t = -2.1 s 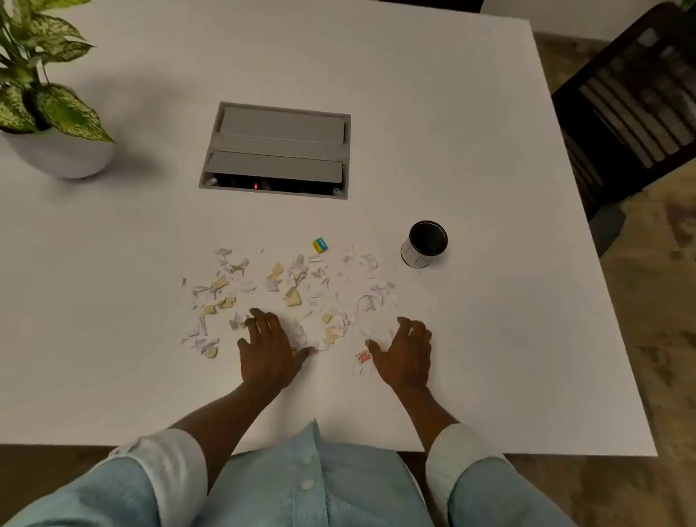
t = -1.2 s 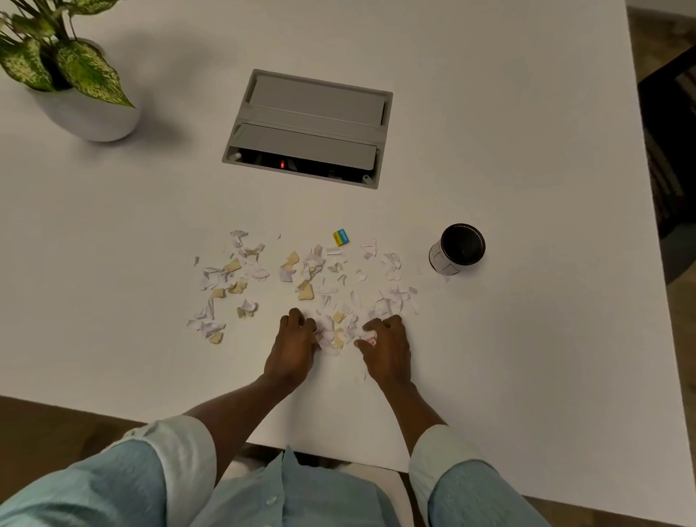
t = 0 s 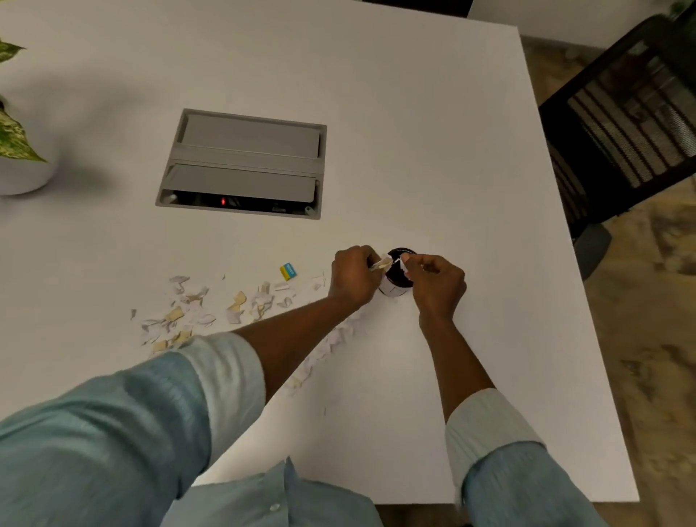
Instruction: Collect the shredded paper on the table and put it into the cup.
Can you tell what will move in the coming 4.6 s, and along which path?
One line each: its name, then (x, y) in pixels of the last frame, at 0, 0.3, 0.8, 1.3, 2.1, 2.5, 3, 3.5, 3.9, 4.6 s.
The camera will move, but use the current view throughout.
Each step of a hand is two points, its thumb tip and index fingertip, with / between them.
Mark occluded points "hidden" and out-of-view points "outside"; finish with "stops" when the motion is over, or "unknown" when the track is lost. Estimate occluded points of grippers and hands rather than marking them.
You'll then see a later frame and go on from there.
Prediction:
white and tan paper scraps: (382, 263) (402, 251) (397, 260) (393, 269) (393, 269) (393, 269) hidden hidden hidden hidden
white and tan paper scraps: hidden hidden hidden hidden (297, 359) (287, 351) (376, 261) (401, 260) (403, 270) hidden
white paper scraps: (344, 331) (344, 331) (344, 331) (344, 331) (323, 349) (343, 333) (410, 263) (411, 266) (402, 274) (402, 274)
left hand: (382, 266)/(377, 269) (397, 259)/(395, 259) (398, 263)/(396, 260) (318, 297)/(313, 301) (288, 374)/(289, 366) (289, 354)/(288, 356) (379, 263)/(374, 261) (400, 266)/(390, 257) (392, 271)/(393, 245) (294, 337)/(278, 294)
right hand: (404, 255)/(411, 261) (420, 242)/(416, 252) (423, 257)/(417, 257) (369, 289)/(366, 288) (319, 357)/(319, 339) (337, 335)/(338, 329) (406, 266)/(409, 264) (420, 266)/(415, 261) (427, 267)/(419, 260) (332, 338)/(360, 301)

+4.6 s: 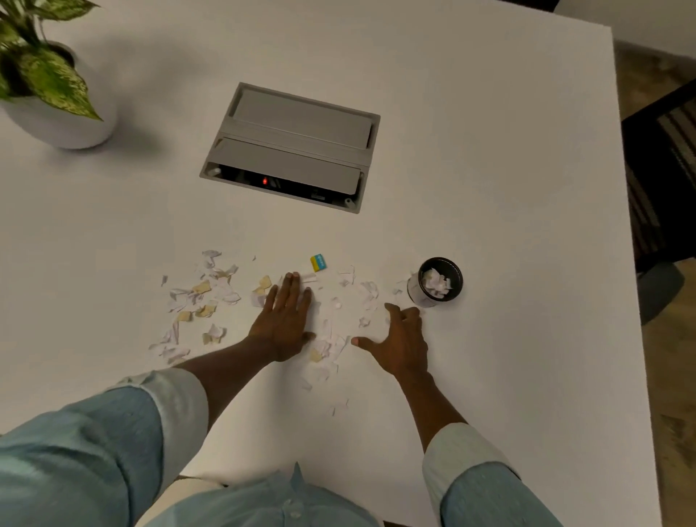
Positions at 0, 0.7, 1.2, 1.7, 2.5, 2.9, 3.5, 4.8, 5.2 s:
white paper scraps: (364, 322) (356, 335) (448, 269) (443, 273) (436, 278) hidden hidden hidden hidden
white paper scraps: (370, 290) (370, 290) (370, 290) (370, 290) (365, 291) (367, 310) (366, 311) (435, 277) (436, 277)
right hand: (353, 339)/(388, 306) (352, 334)/(354, 329) (444, 274)/(447, 266) (414, 276)/(409, 269) (364, 297)/(383, 277) (372, 329)/(380, 308) (369, 322)/(376, 299) (447, 284)/(439, 274) (364, 315)/(382, 298)

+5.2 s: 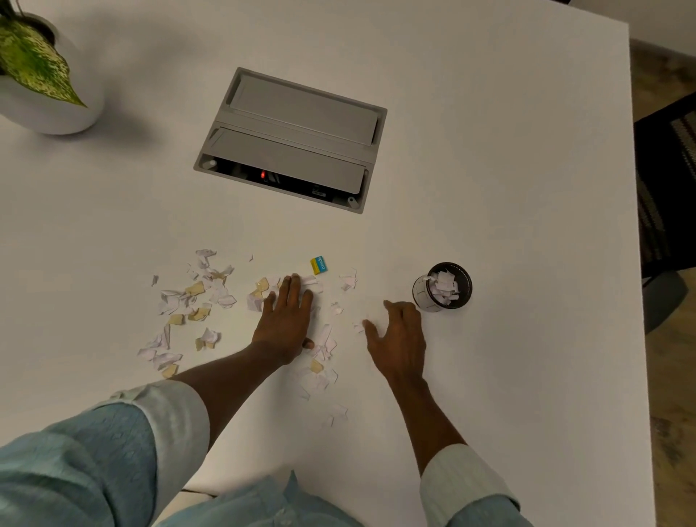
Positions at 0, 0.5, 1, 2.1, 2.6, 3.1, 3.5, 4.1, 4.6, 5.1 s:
white paper scraps: (361, 326) (366, 322) (421, 286) (442, 287) hidden hidden hidden hidden hidden hidden
white paper scraps: (348, 281) (348, 281) (348, 281) (348, 281) (348, 283) (355, 302) (391, 289) (439, 281) (442, 285) hidden
white paper scraps: hidden hidden hidden hidden hidden hidden hidden hidden (337, 308) (340, 286)
right hand: (366, 323)/(385, 305) (368, 331)/(366, 317) (427, 291)/(419, 280) (354, 337)/(364, 309) (358, 296)/(349, 270) (361, 305)/(359, 305) (398, 297)/(393, 292) (442, 288)/(442, 283) (336, 319)/(375, 292) (337, 297)/(343, 274)

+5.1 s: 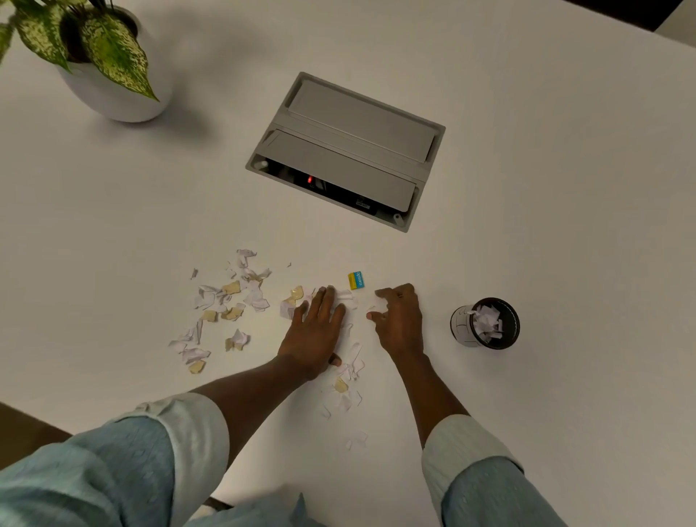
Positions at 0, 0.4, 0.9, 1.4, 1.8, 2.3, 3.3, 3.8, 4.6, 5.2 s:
blue and yellow paper piece: (356, 280) (356, 280) (356, 280) (356, 280) (356, 280) (357, 281) (452, 300) (485, 316) (483, 321) (483, 321)
white paper scraps: (375, 305) (378, 326) (481, 310) (484, 317) (487, 322) hidden hidden hidden hidden hidden
white paper scraps: hidden hidden (353, 366) (353, 366) (353, 366) (353, 362) (506, 338) (526, 348) hidden hidden
left hand: (337, 355)/(340, 301) (340, 355)/(339, 301) (340, 355)/(339, 301) (339, 358)/(339, 302) (347, 332)/(339, 301) (348, 315)/(366, 281) (462, 313)/(462, 296) (482, 322)/(498, 309) (396, 357)/(400, 290) (391, 355)/(399, 289)
right hand: (370, 316)/(380, 294) (377, 323)/(380, 321) (490, 309)/(491, 308) (456, 332)/(451, 318) (349, 368)/(373, 339) (349, 366)/(355, 345) (498, 340)/(505, 334) (519, 352)/(520, 333) (480, 333)/(483, 334) (475, 335)/(482, 335)

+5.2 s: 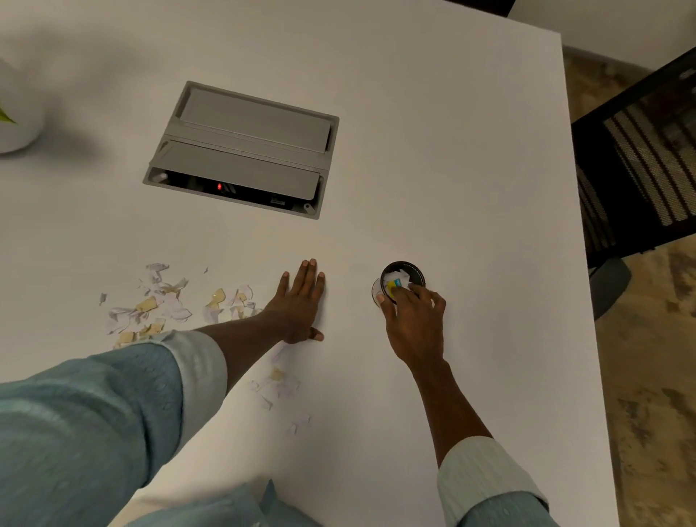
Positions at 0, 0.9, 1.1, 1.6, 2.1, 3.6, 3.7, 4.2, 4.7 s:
white and tan paper scraps: (215, 302) (247, 313) (252, 320) (237, 324) (287, 311) (400, 284) stops
white paper scraps: (276, 388) (276, 388) (276, 388) (279, 384) (336, 354) (396, 291) hidden hidden hidden
white and tan paper scraps: hidden hidden hidden hidden (211, 341) (211, 341) (215, 339) (232, 329) (227, 330)
white and tan paper scraps: hidden hidden hidden hidden hidden hidden (268, 366) (262, 348) (281, 342)
left hand: (322, 335)/(318, 273) (249, 358)/(242, 307) (231, 352)/(243, 323) (218, 340)/(226, 338) (277, 317)/(279, 330) (274, 317)/(265, 290) (255, 325)/(240, 287) (227, 342)/(235, 326) (221, 332)/(231, 331)
right hand: (386, 297)/(396, 297) (273, 429)/(314, 387) (275, 429)/(300, 382) (278, 383)/(278, 378) (335, 350)/(342, 345) (319, 335)/(326, 320) (289, 354)/(306, 323) (266, 361)/(262, 332) (281, 343)/(281, 342)

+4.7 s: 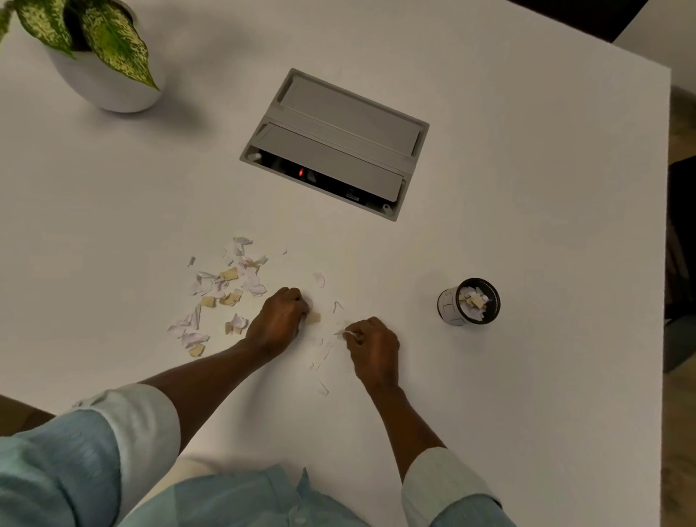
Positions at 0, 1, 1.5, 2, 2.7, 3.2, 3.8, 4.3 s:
white and tan paper scraps: (303, 313) (489, 304) (485, 295) (481, 298) (474, 303) hidden hidden hidden
white and tan paper scraps: (348, 334) (496, 310) (491, 297) (482, 296) stops
white and tan paper scraps: hidden hidden hidden hidden (318, 311) (318, 311) (324, 308) (330, 301)
white paper scraps: hidden hidden hidden hidden (321, 362) (321, 362) (307, 356) (359, 344)
left hand: (294, 313)/(302, 314) (481, 301)/(475, 300) (466, 313)/(469, 309) (468, 325)/(474, 307) (301, 318)/(296, 298) (317, 336)/(303, 291) (310, 314)/(322, 310) (322, 306)/(328, 306)
right hand: (348, 335)/(348, 334) (492, 310)/(500, 301) (488, 330)/(487, 312) (480, 334)/(481, 315) (369, 351)/(366, 342) (305, 395)/(335, 348) (312, 360)/(312, 354) (363, 353)/(361, 346)

